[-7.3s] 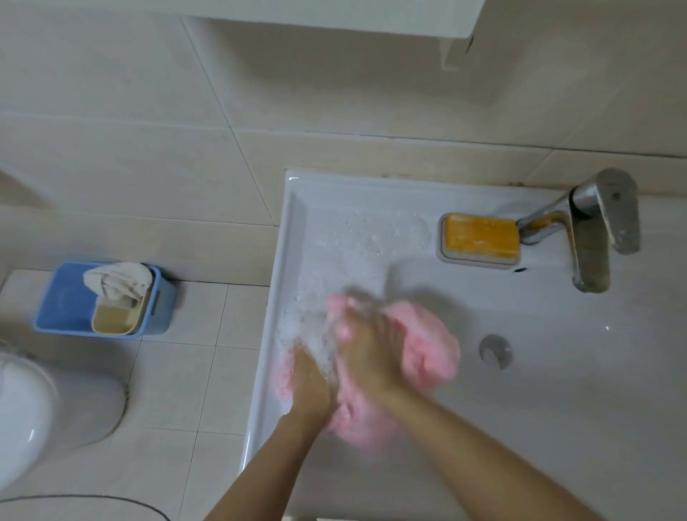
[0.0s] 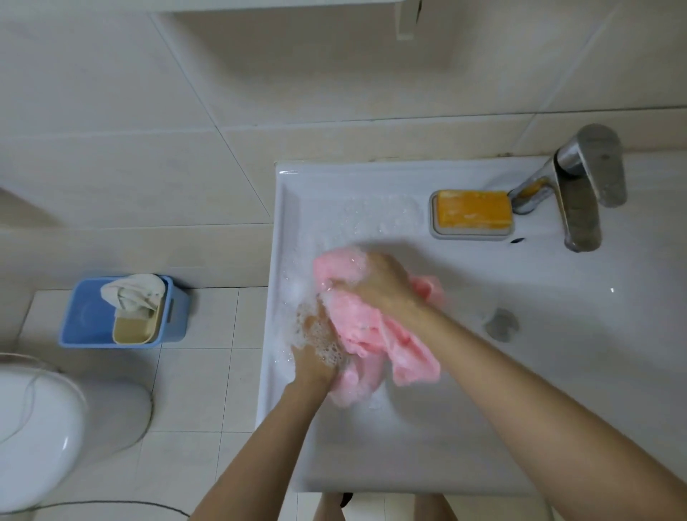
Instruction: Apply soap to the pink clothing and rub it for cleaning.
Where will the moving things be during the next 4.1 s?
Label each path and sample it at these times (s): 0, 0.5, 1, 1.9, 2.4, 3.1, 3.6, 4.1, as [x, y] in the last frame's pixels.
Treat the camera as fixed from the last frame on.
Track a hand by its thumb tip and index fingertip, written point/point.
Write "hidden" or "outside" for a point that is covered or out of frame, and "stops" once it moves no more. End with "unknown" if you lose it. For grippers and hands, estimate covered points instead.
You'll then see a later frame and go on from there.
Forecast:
pink garment: [368, 328] [365, 343] [363, 358] [365, 332] [372, 331] [362, 332] [371, 335] [406, 341]

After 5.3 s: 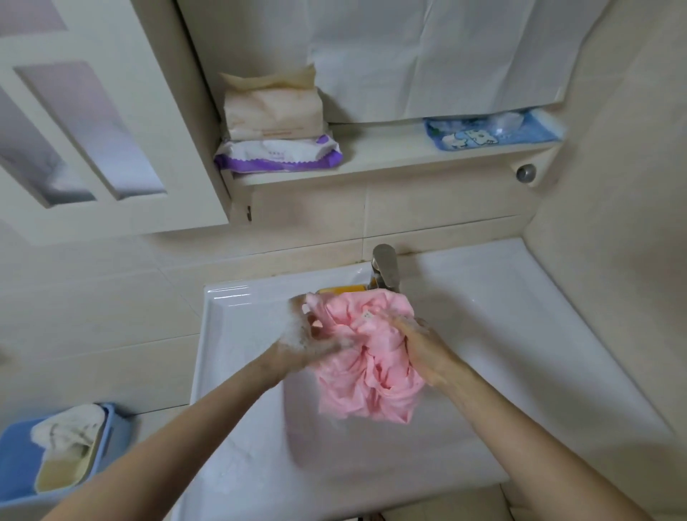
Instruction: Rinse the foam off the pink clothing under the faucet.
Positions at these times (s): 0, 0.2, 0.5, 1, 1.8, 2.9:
pink garment: [365, 357] [374, 364] [364, 364] [375, 376] [383, 356] [379, 357]
left hand: [358, 343]/[332, 307] [364, 355]/[355, 322] [343, 315]/[341, 334] [365, 292]/[357, 302] [356, 290]/[357, 291] [345, 279]/[339, 286]
right hand: [379, 315]/[370, 322] [370, 316]/[359, 313] [377, 320]/[378, 297] [387, 323]/[383, 320] [420, 254]/[408, 258] [433, 283]/[424, 280]

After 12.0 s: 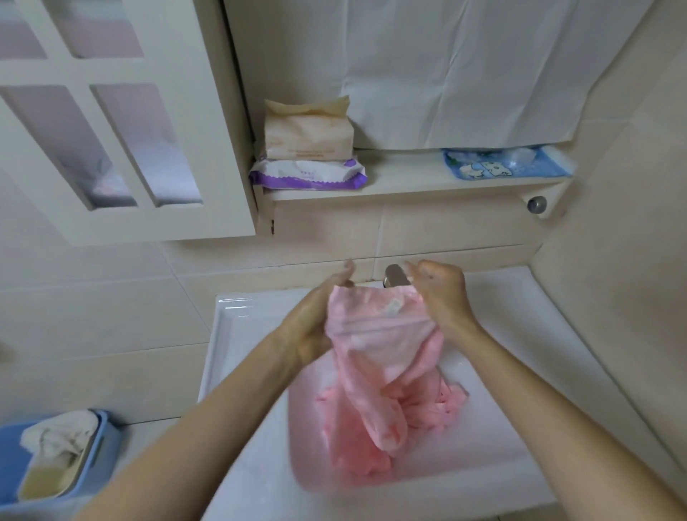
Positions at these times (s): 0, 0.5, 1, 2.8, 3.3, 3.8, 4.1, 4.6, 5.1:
pink garment: [381, 381] [385, 364] [397, 329] hidden [400, 414] [395, 421] [393, 426] [406, 403] [398, 409]
left hand: [357, 265]/[369, 309] [255, 312]/[268, 296] [384, 359]/[357, 298] unknown
right hand: [401, 263]/[413, 287] [486, 303]/[476, 305] [381, 265]/[388, 269] unknown

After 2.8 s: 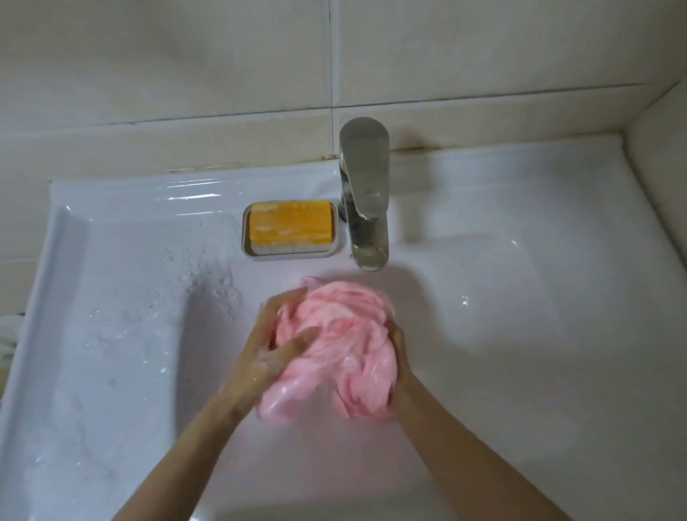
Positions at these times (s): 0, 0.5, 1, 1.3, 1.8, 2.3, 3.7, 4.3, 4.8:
pink garment: hidden [362, 374] [359, 369] [357, 374] [375, 352] [361, 363] [348, 367] [349, 377] [367, 356]

